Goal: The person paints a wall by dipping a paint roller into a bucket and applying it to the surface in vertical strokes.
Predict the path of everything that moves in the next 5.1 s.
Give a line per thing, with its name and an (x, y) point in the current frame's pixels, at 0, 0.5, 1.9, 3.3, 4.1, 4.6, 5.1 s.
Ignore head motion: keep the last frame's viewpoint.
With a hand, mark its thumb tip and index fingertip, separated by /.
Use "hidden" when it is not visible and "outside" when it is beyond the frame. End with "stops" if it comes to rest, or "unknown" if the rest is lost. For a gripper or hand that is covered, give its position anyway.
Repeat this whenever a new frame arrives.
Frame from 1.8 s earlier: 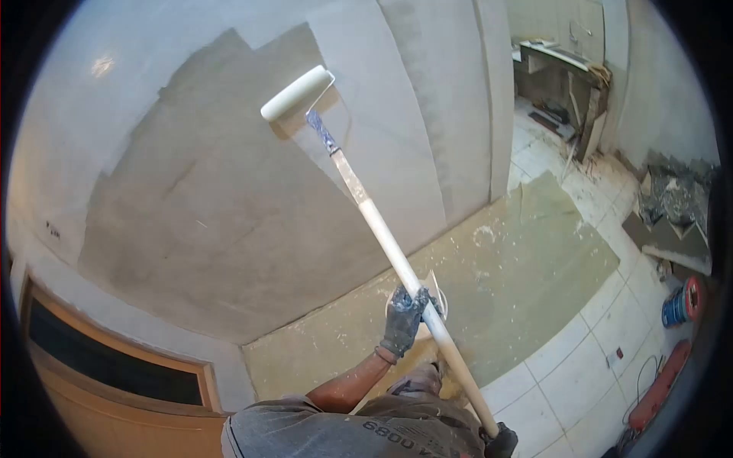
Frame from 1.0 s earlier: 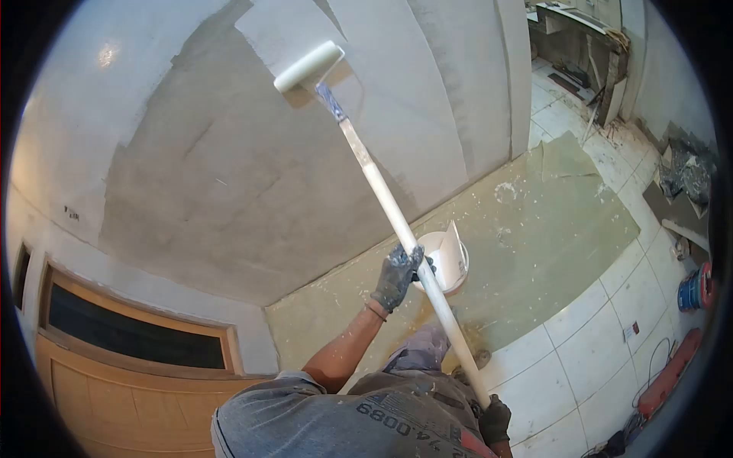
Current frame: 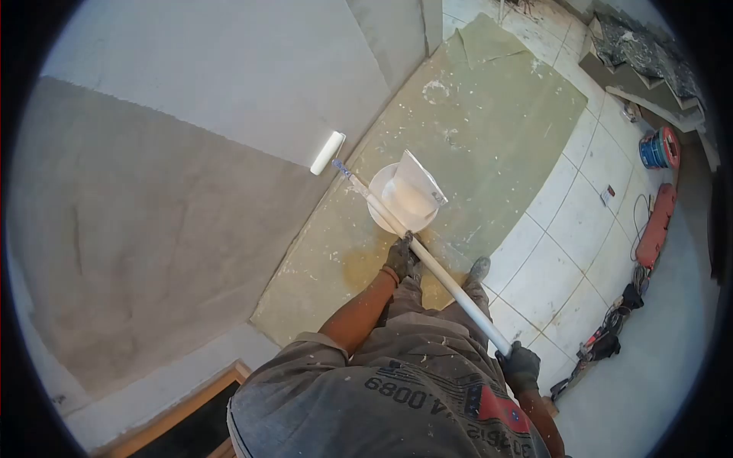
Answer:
paint roller on long pole: (373, 202) (373, 194) (305, 201) (255, 206) (360, 234) (360, 217) (359, 202)
left hand: (409, 231)/(415, 236) (384, 198)/(392, 205) (416, 299)/(411, 292) (313, 248)/(312, 237) (391, 257)/(395, 254) (376, 233)/(382, 235) (366, 213)/(373, 219)
right hand: (498, 355)/(514, 355) (457, 311)/(473, 305) (501, 362)/(512, 351) (418, 316)/(424, 305) (457, 338)/(469, 331) (425, 308)/(440, 310) (402, 276)/(412, 278)

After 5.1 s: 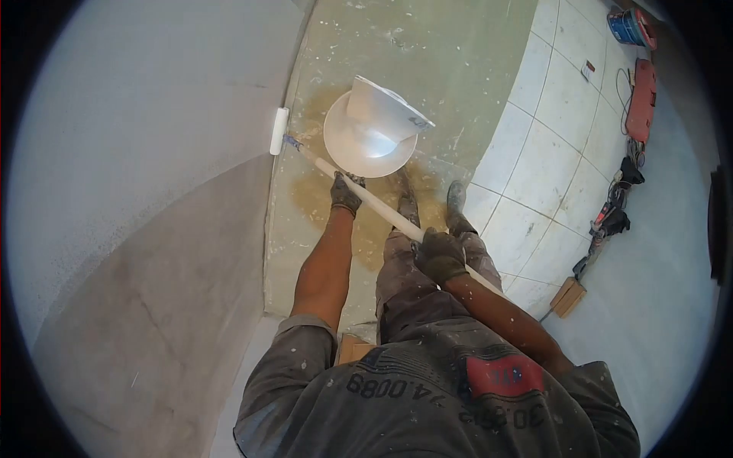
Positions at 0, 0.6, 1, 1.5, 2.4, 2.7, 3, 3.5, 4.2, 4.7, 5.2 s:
paint roller on long pole: (324, 166) (351, 216) (303, 243) (92, 323) (255, 177) hidden (129, 209) (321, 160) (312, 164) (309, 109) (252, 74)
left hand: (336, 170)/(347, 174) (405, 231)/(410, 234) (405, 282)/(395, 275) (258, 383)/(231, 357) (384, 224)/(370, 218) (218, 380)/(166, 338) (316, 235)/(313, 222) (420, 175)/(418, 168) (372, 153)/(375, 171) (296, 89)/(304, 98) (335, 93)/(362, 92)
right hand: (420, 246)/(432, 242) (498, 281)/(512, 272) (480, 271)/(487, 258) (423, 260)/(434, 242) (469, 225)/(474, 217) (446, 246)/(454, 229) (456, 219)/(465, 202) (505, 226)/(517, 214) (525, 294)/(540, 278) (391, 157)/(397, 153) (551, 194)/(586, 191)

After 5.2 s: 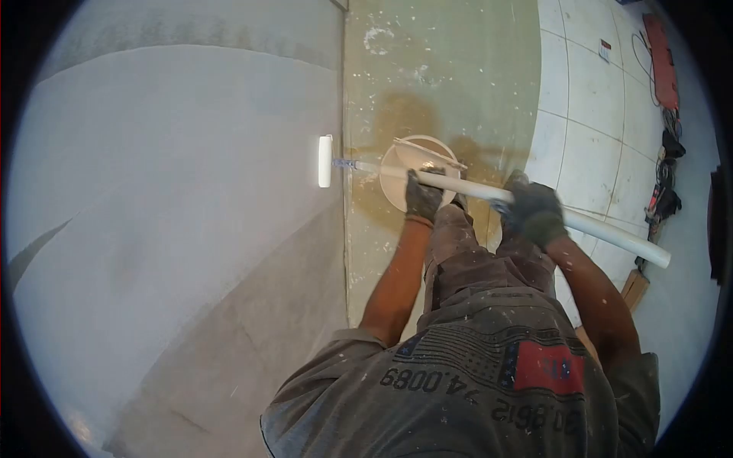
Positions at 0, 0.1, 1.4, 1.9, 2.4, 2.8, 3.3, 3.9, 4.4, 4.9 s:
paint roller on long pole: (389, 171) (398, 174) (342, 176) (439, 156) (452, 146) (432, 129) (421, 123) (455, 124) (429, 119) (331, 85)
left hand: (420, 173)/(431, 170) (430, 172)/(445, 169) (440, 169)/(430, 162) (488, 158)/(486, 154) (470, 152)/(476, 151) (440, 136)/(446, 136) (426, 135)/(433, 134) (486, 126)/(491, 125) (484, 113)/(471, 108) (430, 65)/(405, 66)
right hand: (498, 204)/(517, 200) (529, 210)/(553, 205) (499, 188)/(506, 181) (540, 186)/(543, 179) (540, 183)/(545, 177) (504, 147)/(512, 147) (481, 133)/(489, 135) (548, 148)/(556, 143) (523, 146)/(522, 139) (476, 119)/(476, 111)

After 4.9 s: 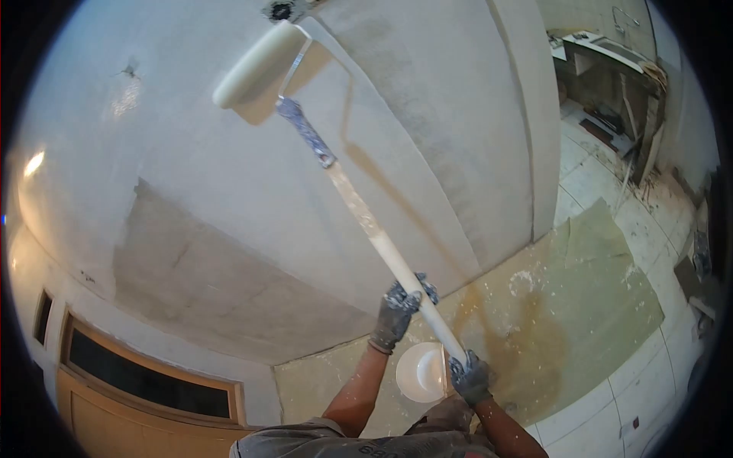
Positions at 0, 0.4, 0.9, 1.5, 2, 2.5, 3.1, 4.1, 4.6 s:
paint roller on long pole: (381, 242) (428, 275) (488, 335) (501, 312) (507, 301) (516, 308) (517, 320) (450, 213) (457, 234)
left hand: (421, 292)/(423, 278) (465, 320)/(466, 309) (505, 367)/(509, 365) (504, 333)/(510, 339) (504, 319)/(510, 324) (516, 329)/(520, 335) (543, 348)/(545, 350) (506, 254)/(500, 245) (503, 272)/(501, 264)
right hand: (453, 362)/(464, 359) (489, 382)/(498, 378) (514, 432)/(524, 431) (518, 386)/(525, 394) (526, 349)/(532, 359) (541, 370)/(548, 376) (558, 407)/(565, 406) (514, 332)/(522, 330) (512, 346)/(520, 342)

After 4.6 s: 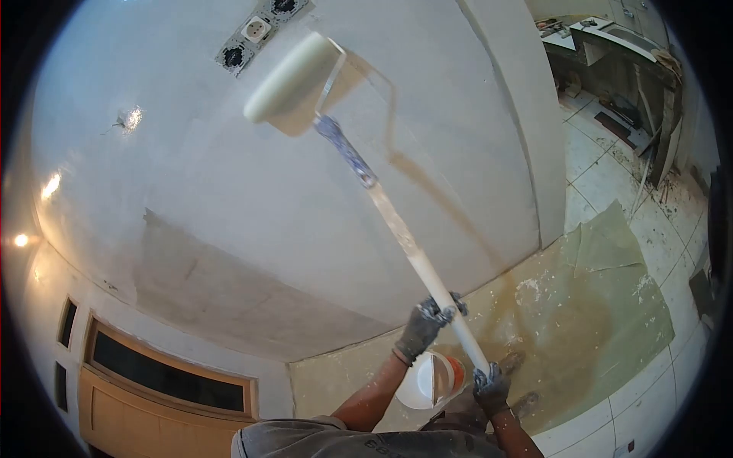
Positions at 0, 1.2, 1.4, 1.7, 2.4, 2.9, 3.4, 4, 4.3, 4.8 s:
paint roller on long pole: (419, 262) (485, 325) (486, 326) (474, 302) (485, 288) (446, 318) (462, 299) (475, 234) (494, 220) (525, 290)
left hand: (453, 309)/(456, 299) (505, 360)/(508, 359) (498, 365)/(502, 369) (481, 334)/(491, 342) (485, 312)/(493, 324) (457, 357)/(464, 359) (467, 327)/(471, 311) (493, 296)/(490, 277) (507, 286)/(501, 268) (527, 327)/(527, 317)
right hand: (477, 374)/(488, 372) (508, 431)/(519, 424) (503, 441)/(521, 430) (480, 410)/(497, 412) (478, 365)/(488, 375) (468, 446)/(483, 449) (489, 397)/(501, 391) (512, 354)/(520, 355) (526, 345)/(529, 350) (533, 387)/(537, 391)

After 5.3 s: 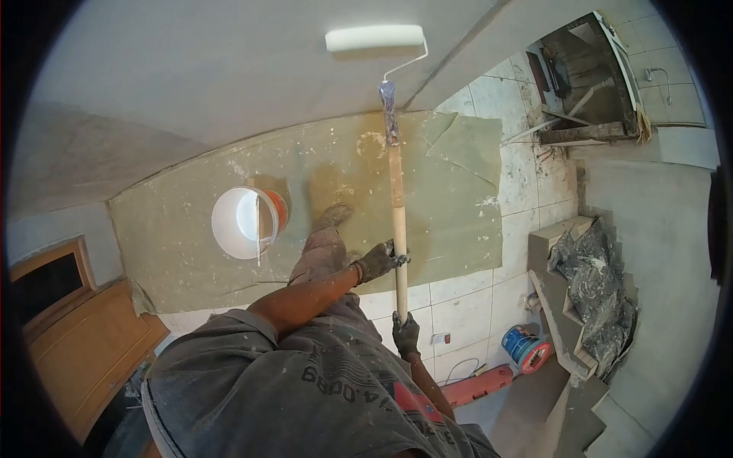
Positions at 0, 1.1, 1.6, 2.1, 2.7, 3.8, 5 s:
paint roller on long pole: (399, 213) (365, 183) (336, 178) (329, 228) (325, 327) (283, 355) (227, 400)
left hand: (406, 259)/(407, 251) (371, 208)/(372, 211) (345, 204)/(347, 209) (343, 281)/(341, 275) (345, 326)/(349, 304) (293, 352)/(294, 353) (244, 419)/(241, 411)
right hand: (394, 312)/(399, 319) (376, 263)/(380, 274) (346, 268)/(351, 280) (340, 337)/(349, 335) (341, 356)/(351, 347) (357, 384)/(375, 378) (282, 397)/(273, 396)

